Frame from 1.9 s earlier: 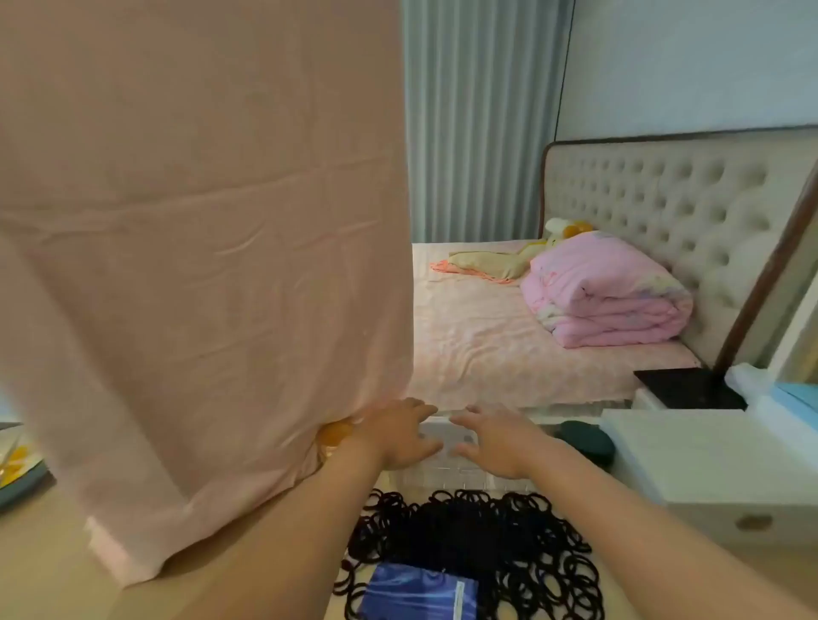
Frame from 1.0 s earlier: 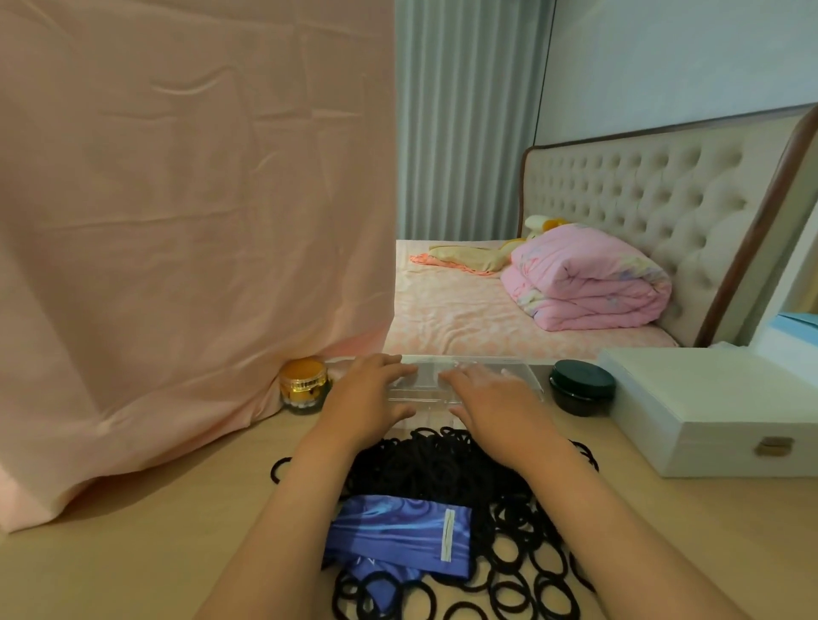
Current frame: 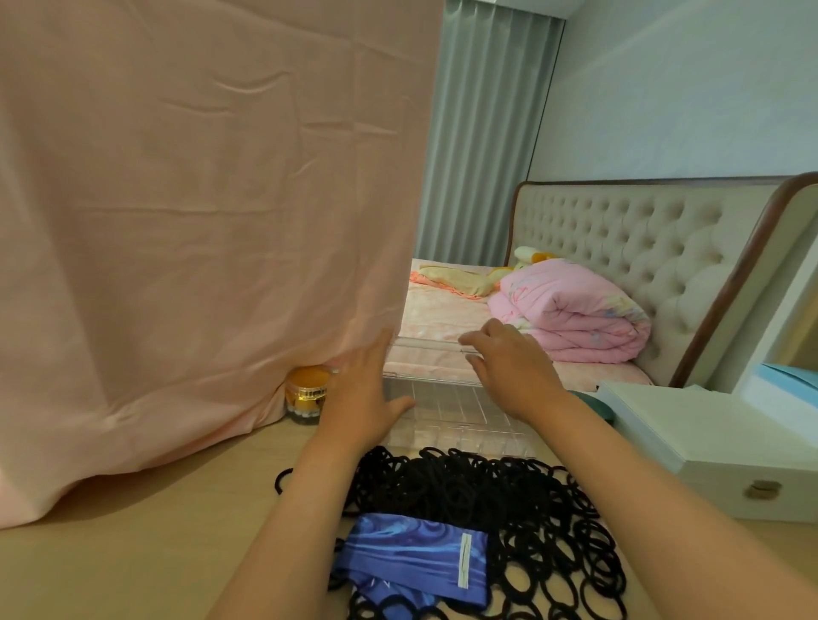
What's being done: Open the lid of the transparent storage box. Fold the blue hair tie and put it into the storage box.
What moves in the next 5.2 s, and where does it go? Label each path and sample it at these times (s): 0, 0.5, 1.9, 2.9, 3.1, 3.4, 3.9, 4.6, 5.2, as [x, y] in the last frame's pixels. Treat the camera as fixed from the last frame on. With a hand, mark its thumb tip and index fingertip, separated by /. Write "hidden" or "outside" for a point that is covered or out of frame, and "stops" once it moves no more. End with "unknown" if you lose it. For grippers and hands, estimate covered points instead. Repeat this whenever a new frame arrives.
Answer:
transparent storage box lid: [447, 359] [445, 352] [466, 359] stops
blue satin hair tie: [414, 560] [414, 560] [408, 569] [459, 437] [460, 417] [461, 437] [461, 433] [461, 410] [472, 413]
left hand: [419, 394]/[385, 323] [398, 400]/[398, 366] [426, 538]/[430, 523] [469, 403]/[482, 398] [474, 358]/[482, 359] [471, 371]/[452, 343] [470, 383]/[472, 392] [466, 396]/[464, 384] [458, 397]/[476, 389]
right hand: [471, 355]/[462, 339] [447, 347]/[448, 319] [444, 583]/[447, 532] [519, 341]/[491, 326] [492, 370]/[467, 369] [482, 387]/[481, 350] [477, 386]/[475, 385] [483, 398]/[473, 388] [490, 393]/[481, 389]

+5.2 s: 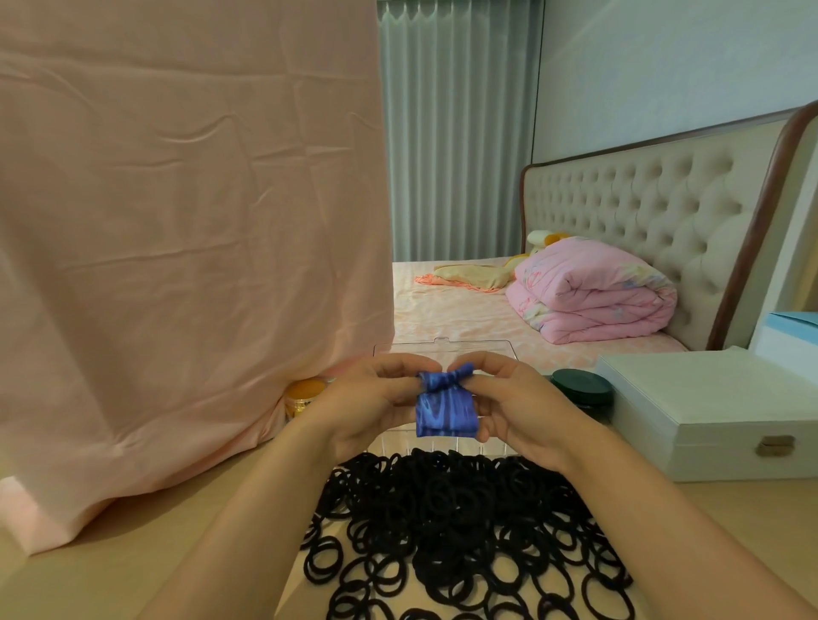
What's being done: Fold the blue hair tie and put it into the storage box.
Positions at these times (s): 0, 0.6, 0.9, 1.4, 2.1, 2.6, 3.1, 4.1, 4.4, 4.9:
blue satin hair tie: [446, 403] [438, 392] [437, 389] [425, 379] [380, 407] [378, 408] [378, 425] stops
left hand: [426, 389]/[442, 379] [429, 391]/[435, 375] [426, 402]/[439, 380] [412, 395]/[416, 361] [356, 413]/[366, 400] [370, 412]/[368, 412] [364, 415]/[363, 410] [372, 423]/[374, 400] [366, 417]/[373, 389] [389, 476]/[393, 469]
right hand: [459, 381]/[446, 378] [446, 393]/[441, 371] [454, 384]/[443, 377] [438, 377]/[441, 357] [382, 398]/[394, 402] [378, 386]/[389, 394] [374, 409]/[365, 391] [384, 410]/[362, 420] [399, 399]/[375, 395] [386, 477]/[437, 482]

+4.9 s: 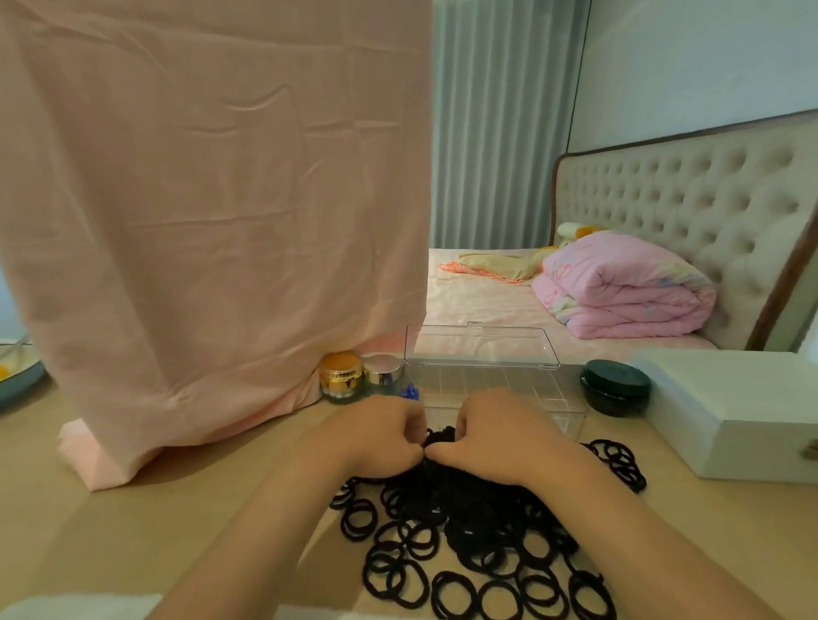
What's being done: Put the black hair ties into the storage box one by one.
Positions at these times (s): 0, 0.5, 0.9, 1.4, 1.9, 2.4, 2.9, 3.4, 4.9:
bunch of black hair ties: [440, 438] [462, 420] [438, 408] [441, 409] [440, 389] [427, 388] [425, 399] [426, 414] hidden
left hand: [424, 447]/[427, 441] [432, 455]/[434, 449] [435, 412]/[432, 411] [443, 414]/[444, 406] [426, 377]/[428, 375] [404, 412]/[413, 385] [416, 419]/[420, 374] [405, 402]/[412, 361] [472, 420]/[478, 414]
right hand: [422, 448]/[470, 457] [468, 421]/[469, 432] [442, 405]/[440, 424] [431, 410]/[443, 424] [441, 385]/[439, 377] [435, 377]/[438, 378] [443, 369]/[423, 375] [416, 395]/[442, 401] [464, 437]/[466, 437]

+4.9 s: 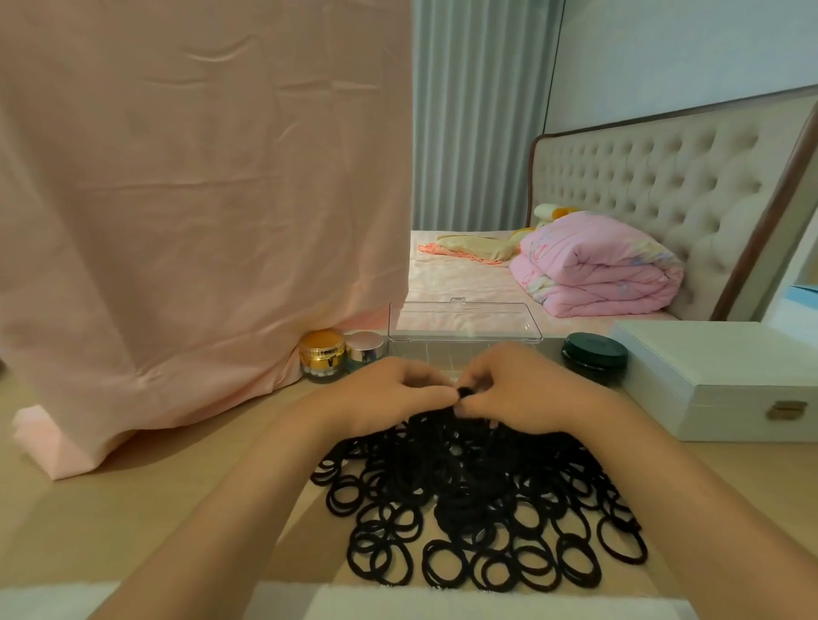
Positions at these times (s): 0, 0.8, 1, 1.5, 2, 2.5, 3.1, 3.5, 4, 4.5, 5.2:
bunch of black hair ties: [463, 394] [407, 383] [409, 384] [429, 377] [434, 423] [448, 398] [442, 381] [441, 383] [427, 338] [417, 356] [413, 375]
left hand: [460, 391]/[465, 385] [409, 379]/[410, 388] [410, 379]/[412, 388] [430, 382]/[441, 388] [428, 422]/[432, 429] [444, 379]/[460, 392] [446, 390]/[447, 393] [443, 385]/[450, 392] [419, 327]/[413, 328] [413, 369]/[414, 361] [410, 374]/[411, 347]
right hand: [451, 408]/[454, 408] [447, 441]/[463, 426] [453, 428]/[452, 426] [436, 388]/[434, 386] [452, 386]/[447, 386] [430, 375]/[433, 377] [445, 379]/[445, 372] [435, 379]/[444, 369] [424, 338]/[428, 338] [405, 357]/[429, 352] [419, 363]/[417, 373]

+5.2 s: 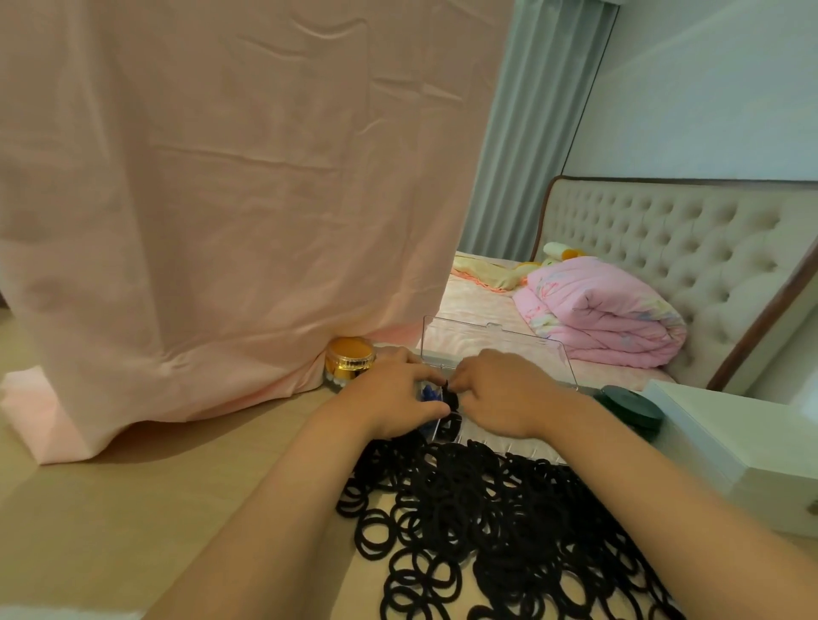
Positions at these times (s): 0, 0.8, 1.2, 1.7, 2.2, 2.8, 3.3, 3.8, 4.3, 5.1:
bunch of black hair ties: [449, 404] [463, 412] stops
bunch of black hair ties: hidden hidden hidden [433, 462] [476, 429] [441, 429] [421, 433] [390, 417] [457, 437] [463, 440]
left hand: [451, 404]/[450, 374] [393, 398]/[413, 389] [396, 445]/[409, 437] [427, 467]/[439, 456] [467, 436]/[472, 426] [425, 416]/[426, 423] [420, 428]/[420, 440] [387, 404]/[388, 420] [437, 416]/[438, 421] [429, 435]/[427, 444]
right hand: [463, 394]/[450, 402] [492, 395]/[461, 394] [473, 491]/[434, 457] [452, 502]/[451, 484] [471, 436]/[463, 429] [456, 425]/[452, 417] [433, 457]/[428, 413] [433, 518]/[399, 476] [466, 447]/[458, 458] [484, 441]/[475, 439]

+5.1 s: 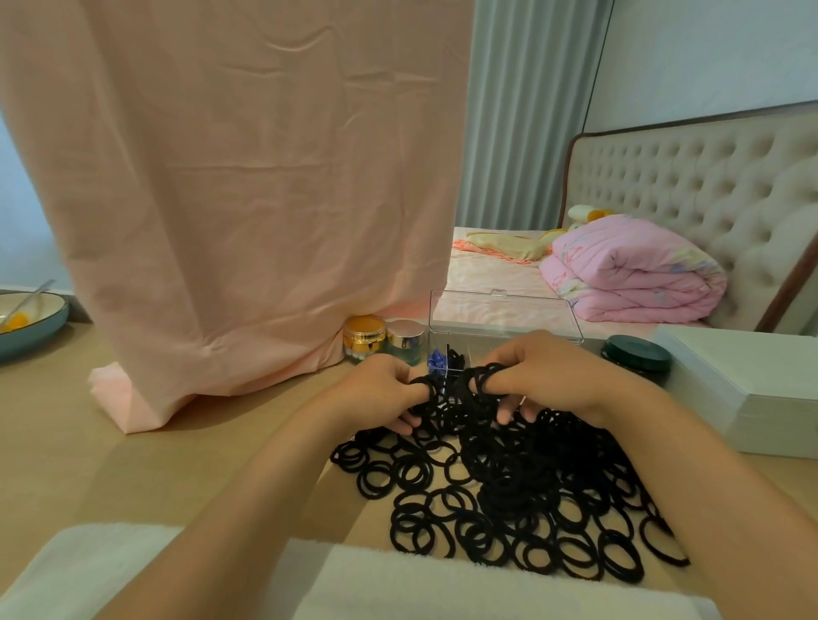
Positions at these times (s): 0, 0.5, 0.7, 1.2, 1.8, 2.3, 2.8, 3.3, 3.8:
bunch of black hair ties: [460, 390] [456, 386] [454, 392] [457, 385] [502, 328] [475, 353] [473, 370] [470, 372] hidden
left hand: [432, 389]/[432, 397] [455, 367]/[462, 388] [452, 401]/[454, 398] [452, 384]/[456, 379] [473, 319]/[475, 318] [454, 355]/[458, 335] [470, 368]/[478, 340] [472, 377]/[478, 344] [494, 375]/[501, 372]
right hand: [476, 386]/[469, 386] [456, 387]/[457, 393] [448, 393]/[459, 393] [455, 387]/[452, 378] [497, 326]/[501, 331] [482, 349]/[489, 350] [498, 343]/[481, 330] [489, 367]/[475, 373] [538, 381]/[515, 389]

